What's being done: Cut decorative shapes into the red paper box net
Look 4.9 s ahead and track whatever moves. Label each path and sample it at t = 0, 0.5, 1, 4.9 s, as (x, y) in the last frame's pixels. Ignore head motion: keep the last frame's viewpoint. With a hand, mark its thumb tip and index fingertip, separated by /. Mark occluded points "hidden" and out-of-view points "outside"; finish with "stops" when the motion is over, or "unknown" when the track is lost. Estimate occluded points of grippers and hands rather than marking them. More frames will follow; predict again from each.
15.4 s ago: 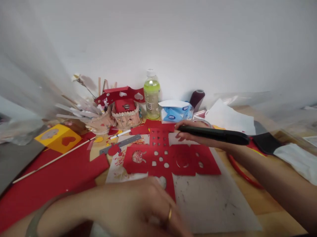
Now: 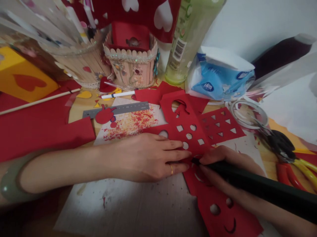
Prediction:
black craft knife: (255, 185) (255, 186) (257, 195) (251, 213)
right hand: (203, 165)/(203, 167) (202, 165)/(202, 169) (206, 169)/(206, 174) (199, 175)/(203, 179)

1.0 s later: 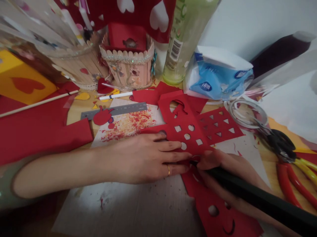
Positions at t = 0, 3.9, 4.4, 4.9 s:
red paper box net with cutouts: (187, 136) hidden (177, 135) (178, 131)
black craft knife: (255, 196) (249, 215) (256, 216) (253, 208)
right hand: (204, 170)/(204, 175) (196, 176)/(200, 180) (199, 173)/(201, 173) (197, 168)/(203, 170)

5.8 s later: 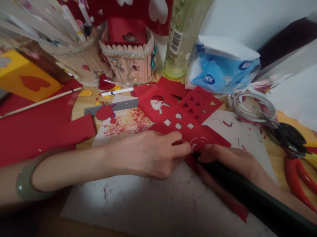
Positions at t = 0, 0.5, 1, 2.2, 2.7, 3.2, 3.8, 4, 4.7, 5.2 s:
red paper box net with cutouts: (179, 126) (179, 126) (179, 125) (182, 121) (181, 121) (181, 121) (181, 122) (181, 121) (184, 130) (184, 129)
black craft knife: (250, 196) (249, 193) (254, 194) (254, 197) (248, 193) (242, 189) (240, 188) (242, 187) (298, 181) outside
left hand: (181, 153)/(179, 153) (179, 154)/(177, 154) (179, 155)/(178, 155) (181, 151)/(177, 150) (173, 151)/(181, 148) (172, 152)/(181, 149) (173, 150)/(179, 149) (173, 150)/(181, 149) (167, 151)/(173, 133) (155, 128)/(159, 100)
right hand: (204, 163)/(212, 174) (203, 167)/(210, 175) (205, 165)/(212, 177) (193, 161)/(196, 160) unknown

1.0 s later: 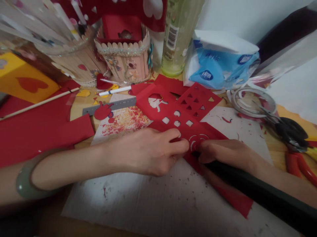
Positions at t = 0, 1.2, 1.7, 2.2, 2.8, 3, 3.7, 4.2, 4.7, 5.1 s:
red paper box net with cutouts: (177, 122) (180, 118) (179, 119) (179, 118) (178, 119) (178, 119) (182, 127) (182, 126) (202, 133) (197, 135)
black craft knife: (253, 189) (253, 192) (246, 188) (240, 185) (239, 183) (241, 183) (297, 175) outside outside hidden
left hand: (178, 153)/(176, 152) (179, 148)/(176, 147) (171, 149)/(180, 145) (170, 149)/(180, 146) (171, 148)/(178, 146) (171, 148)/(179, 146) (164, 148)/(171, 130) (153, 127)/(156, 98) (174, 102)/(199, 70) (169, 155)/(170, 150)
right hand: (204, 162)/(210, 173) (192, 158)/(194, 157) unknown

